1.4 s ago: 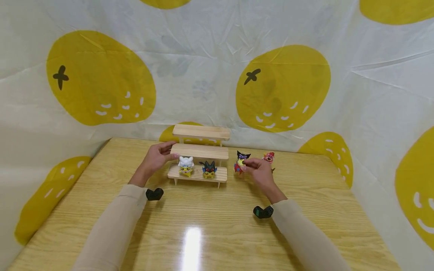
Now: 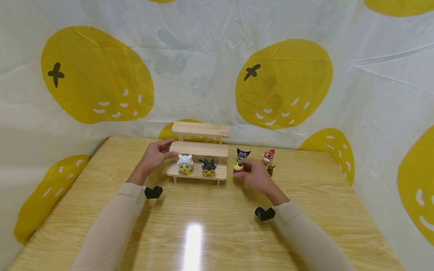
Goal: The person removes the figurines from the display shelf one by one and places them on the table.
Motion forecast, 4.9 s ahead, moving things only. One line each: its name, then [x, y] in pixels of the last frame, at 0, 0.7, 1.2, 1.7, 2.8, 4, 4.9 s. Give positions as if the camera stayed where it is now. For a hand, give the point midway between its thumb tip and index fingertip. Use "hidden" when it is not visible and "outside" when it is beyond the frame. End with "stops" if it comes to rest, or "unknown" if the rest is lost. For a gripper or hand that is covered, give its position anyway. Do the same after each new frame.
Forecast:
red and yellow figurine: [239, 169] [243, 162] [243, 164] [244, 165] hidden [244, 166] [244, 166]
black-hooded yellow figurine: [208, 167] [208, 167] [208, 167] [208, 167] [208, 167] [216, 167] [229, 172]
right hand: [240, 170] [247, 161] [246, 163] [246, 164] [220, 165] [216, 168] [231, 172]

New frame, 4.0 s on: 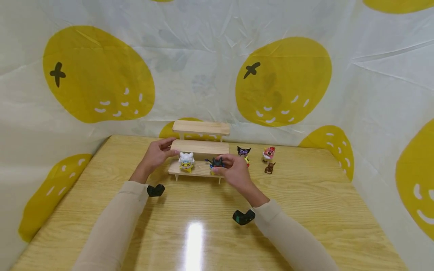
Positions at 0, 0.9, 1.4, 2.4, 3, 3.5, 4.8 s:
black-hooded yellow figurine: [216, 165] [230, 169] [237, 171] [246, 174] [252, 176] [256, 177] [265, 178]
right hand: [217, 166] [232, 169] [239, 171] [249, 176] [254, 178] [258, 179] [268, 180]

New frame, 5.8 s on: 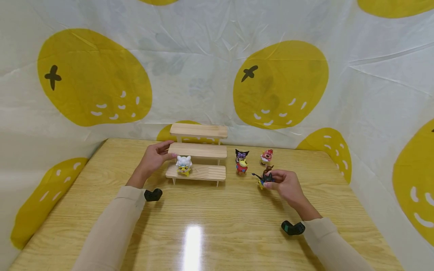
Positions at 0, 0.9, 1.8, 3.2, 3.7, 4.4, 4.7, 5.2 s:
right hand: [269, 181] [274, 179] [276, 178] [277, 180] [276, 183] [283, 173] [280, 169] [269, 170]

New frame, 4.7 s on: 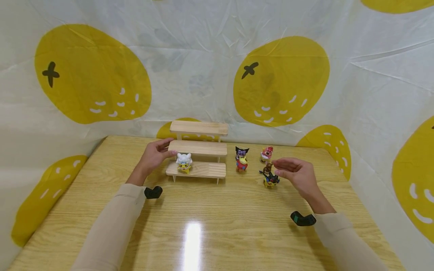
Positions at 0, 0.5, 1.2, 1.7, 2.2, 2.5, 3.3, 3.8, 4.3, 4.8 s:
right hand: [280, 166] [270, 168] [252, 169] [237, 168] [222, 168] [214, 167] [196, 164] [188, 160] [183, 162] [188, 165]

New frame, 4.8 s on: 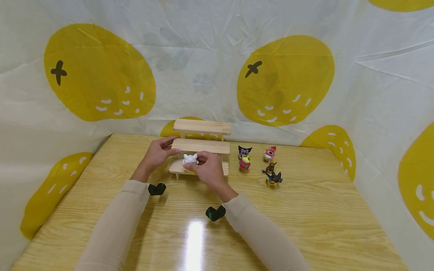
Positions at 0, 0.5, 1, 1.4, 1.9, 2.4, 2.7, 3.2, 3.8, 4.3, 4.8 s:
white-hooded yellow figurine: [191, 161] [196, 163] [204, 164] [211, 163] [219, 164] [226, 165] [229, 164] [235, 164] [240, 165] [243, 166] [244, 167]
right hand: [190, 163] [197, 165] [207, 165] [213, 164] [220, 166] [229, 165] [233, 165] [239, 165] [245, 164] [247, 166] [247, 168]

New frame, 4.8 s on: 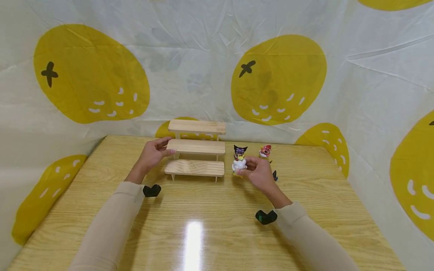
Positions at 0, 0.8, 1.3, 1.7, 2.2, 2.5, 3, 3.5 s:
white-hooded yellow figurine: [239, 166] [240, 169] [241, 171] [240, 172] [240, 173] stops
right hand: [243, 167] [244, 169] [244, 171] [244, 173] stops

